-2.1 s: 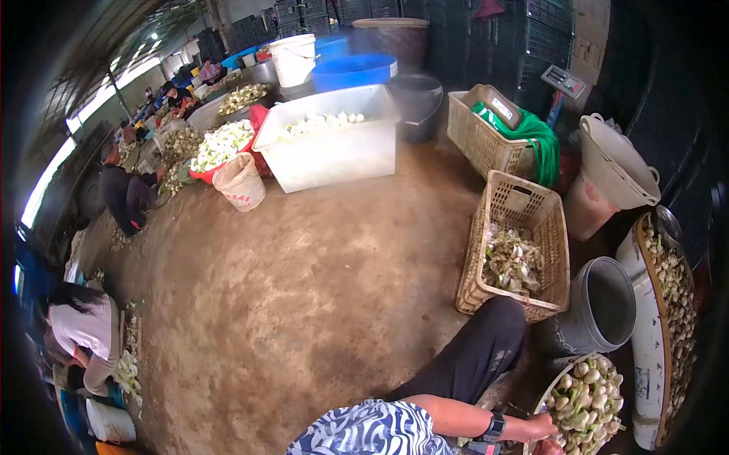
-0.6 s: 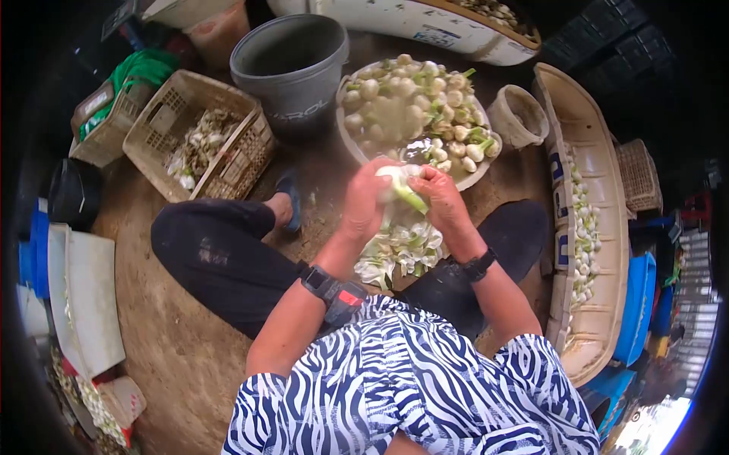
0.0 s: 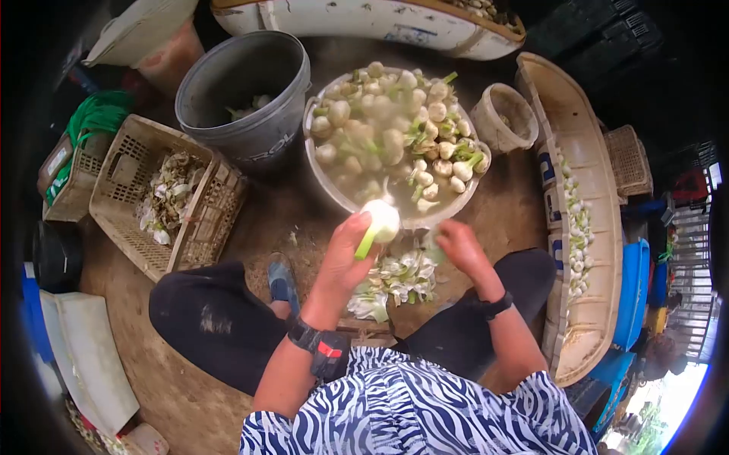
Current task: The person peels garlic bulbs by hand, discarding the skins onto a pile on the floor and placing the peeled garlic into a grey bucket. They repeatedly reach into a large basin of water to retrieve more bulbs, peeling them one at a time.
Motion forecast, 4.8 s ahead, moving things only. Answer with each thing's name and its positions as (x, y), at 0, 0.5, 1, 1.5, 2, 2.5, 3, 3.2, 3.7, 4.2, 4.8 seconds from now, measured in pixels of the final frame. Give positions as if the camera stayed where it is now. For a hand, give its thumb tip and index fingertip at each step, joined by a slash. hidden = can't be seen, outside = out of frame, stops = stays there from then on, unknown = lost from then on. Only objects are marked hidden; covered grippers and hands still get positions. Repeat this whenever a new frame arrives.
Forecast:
garlic bulb with green stem: (380, 222) (410, 209) (420, 228) (424, 266) (423, 280) (475, 238) hidden hidden hidden hidden hidden
white garlic bulb: hidden hidden hidden hidden hidden hidden hidden hidden hidden (404, 232) (411, 254)
left hand: (369, 218)/(384, 207) (411, 217)/(407, 202) (404, 225)/(420, 212) (419, 281)/(421, 252) (413, 276)/(419, 255) (403, 262)/(404, 251) (391, 236)/(392, 232) (383, 233)/(384, 226) (369, 221)/(369, 218) (400, 237)/(404, 217) (412, 259)/(413, 241)
right hand: (437, 239)/(439, 229) (425, 217)/(425, 214) (419, 264)/(422, 267) (443, 277)/(444, 275) (421, 296)/(430, 277) (506, 242)/(499, 242) (403, 196)/(404, 190) (384, 203)/(385, 203) (377, 185)/(377, 181) (411, 218)/(409, 214) (430, 262)/(430, 266)

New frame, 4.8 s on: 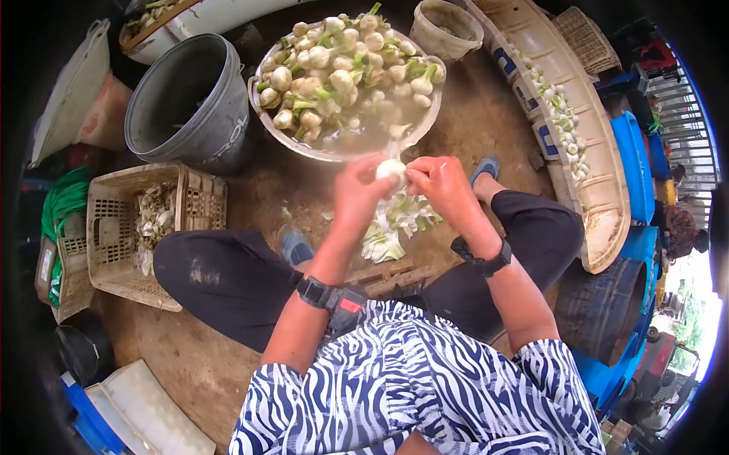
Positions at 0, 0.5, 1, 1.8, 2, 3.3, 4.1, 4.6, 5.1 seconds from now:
white garlic bulb: (391, 173) (388, 178) (375, 182) (384, 190) (385, 185) (384, 178) (378, 181) (360, 179) (387, 185)
left hand: (394, 177)/(389, 160) (395, 184)/(388, 168) (368, 175)/(379, 165) (383, 177)/(393, 173) (391, 186)/(396, 172) (391, 189)/(384, 157) (383, 186)/(376, 155) (364, 172)/(367, 167) (382, 169)/(387, 174)
right hand: (413, 173)/(414, 177) (409, 175)/(412, 178) (396, 179)/(389, 168) (400, 190)/(401, 189) (400, 178)/(401, 178) (421, 155)/(422, 155) (400, 175)/(401, 180) (445, 156)/(440, 158) (403, 175)/(405, 177)

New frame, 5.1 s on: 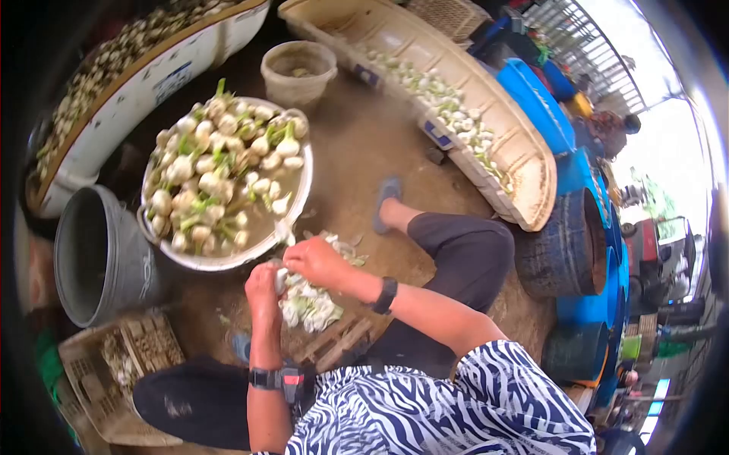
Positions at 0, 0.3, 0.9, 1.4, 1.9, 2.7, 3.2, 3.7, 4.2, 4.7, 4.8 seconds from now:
white garlic bulb: (280, 278) (265, 267) (389, 115) hidden hidden hidden hidden hidden hidden hidden hidden
white garlic bulb: hidden hidden hidden hidden (258, 249) (261, 285) (261, 290) (268, 288) (266, 281) (235, 282) (232, 276)
left hand: (270, 263)/(278, 265) (272, 257)/(268, 258) (256, 243)/(260, 242) (254, 248)/(254, 243) (257, 250)/(257, 241) (262, 289)/(262, 271) (256, 291)/(273, 279) (271, 293)/(274, 269) (277, 282)/(279, 269) (250, 296)/(241, 263) (245, 288)/(236, 257)
right hand: (287, 265)/(291, 264) (317, 225)/(319, 231) (406, 127)/(402, 128) (277, 213)/(279, 211) (274, 245)/(268, 231) (302, 236)/(301, 238) (281, 286)/(274, 284) (282, 276)/(280, 277) (280, 262)/(282, 265) (282, 234)/(276, 211) (262, 263)/(254, 235)

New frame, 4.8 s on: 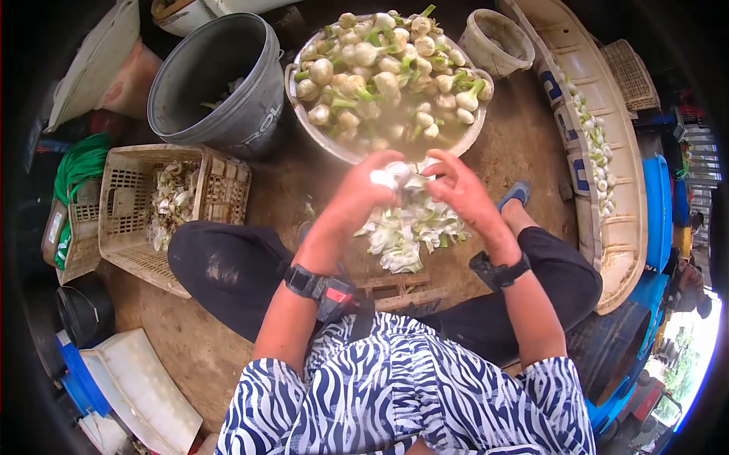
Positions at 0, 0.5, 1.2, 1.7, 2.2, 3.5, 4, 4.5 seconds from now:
white garlic bulb: (391, 176) (370, 184) hidden hidden hidden hidden hidden hidden
garlic bulb with green stem: hidden hidden (393, 150) (400, 179) (402, 199) (399, 209) (399, 202) (326, 131)
left hand: (399, 196)/(404, 162) (368, 163)/(377, 171) (369, 155)/(364, 142) (403, 184)/(403, 167) (408, 201)/(405, 186) (402, 216)/(404, 182) (408, 213)/(405, 193) (311, 106)/(331, 113)
right hand: (426, 184)/(428, 155) (454, 150)/(450, 140) (387, 152)/(385, 146) (423, 179)/(419, 181) (426, 200)/(423, 205) (418, 208)/(416, 201) (420, 204)/(413, 204) (438, 201)/(436, 178)

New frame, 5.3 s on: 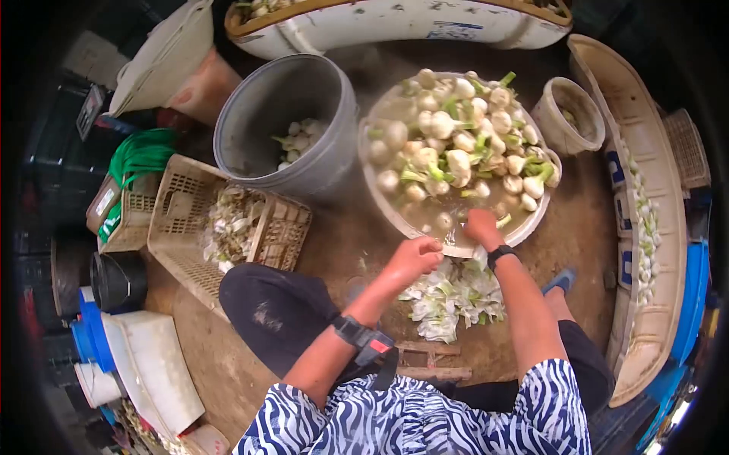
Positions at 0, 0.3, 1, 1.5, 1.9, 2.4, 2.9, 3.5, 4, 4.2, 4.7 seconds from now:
garlic bulb with green stem: hidden (463, 239) (456, 300) (456, 302) (449, 312) (443, 314) (456, 307) (451, 317) (473, 295) (519, 283) hidden
left hand: (440, 259)/(442, 248) (457, 256)/(455, 226) (461, 311)/(463, 290) (464, 312)/(462, 288) (450, 320)/(458, 295) (443, 304)/(455, 300) (462, 322)/(469, 293) (461, 324)/(472, 302) (460, 282)/(477, 286) (485, 283)/(494, 300) (449, 286)/(450, 267)
right hand: (466, 225)/(468, 218) (471, 223)/(461, 232) (476, 303)/(475, 299) (477, 309)/(478, 307) (509, 284)/(509, 283) (459, 317)/(453, 306) (469, 314)/(469, 308) (516, 286)/(514, 277) (467, 319)/(465, 305) (538, 290)/(536, 290) (475, 228)/(477, 226)

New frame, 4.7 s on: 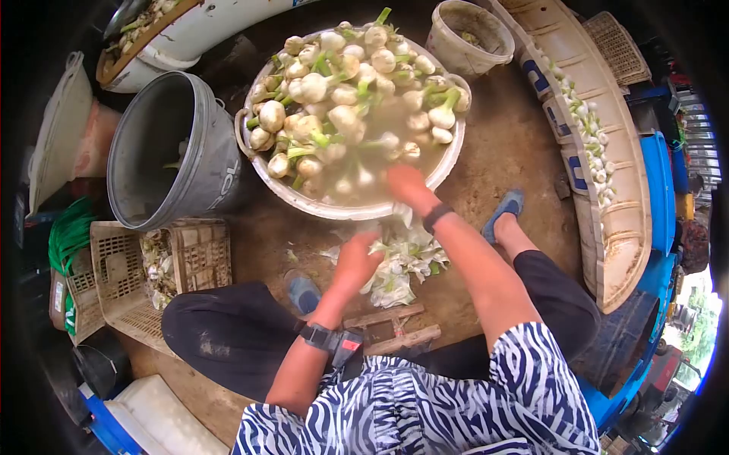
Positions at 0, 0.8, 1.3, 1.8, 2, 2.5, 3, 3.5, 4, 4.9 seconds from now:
garlic bulb with green stem: hidden (396, 269) (397, 279) (373, 285) (377, 288) (380, 283) (383, 277) (387, 271) (394, 270) (355, 275)
left hand: (377, 253)/(372, 232) (397, 281)/(399, 255) (397, 290)/(395, 267) (357, 286)/(373, 266) (370, 293)/(386, 278) (373, 299)/(390, 265) (387, 284)/(392, 264) (385, 269)/(391, 255) (378, 277)/(377, 254) (346, 285)/(353, 280)
right hand: (388, 182)/(391, 178) (423, 277)/(420, 264) (426, 274)/(428, 278) (399, 293)/(395, 284) (398, 292)/(398, 291) (400, 286)/(400, 281) (401, 271)/(401, 276) (402, 296)/(398, 266) (411, 270)/(414, 266) (375, 286)/(369, 282)

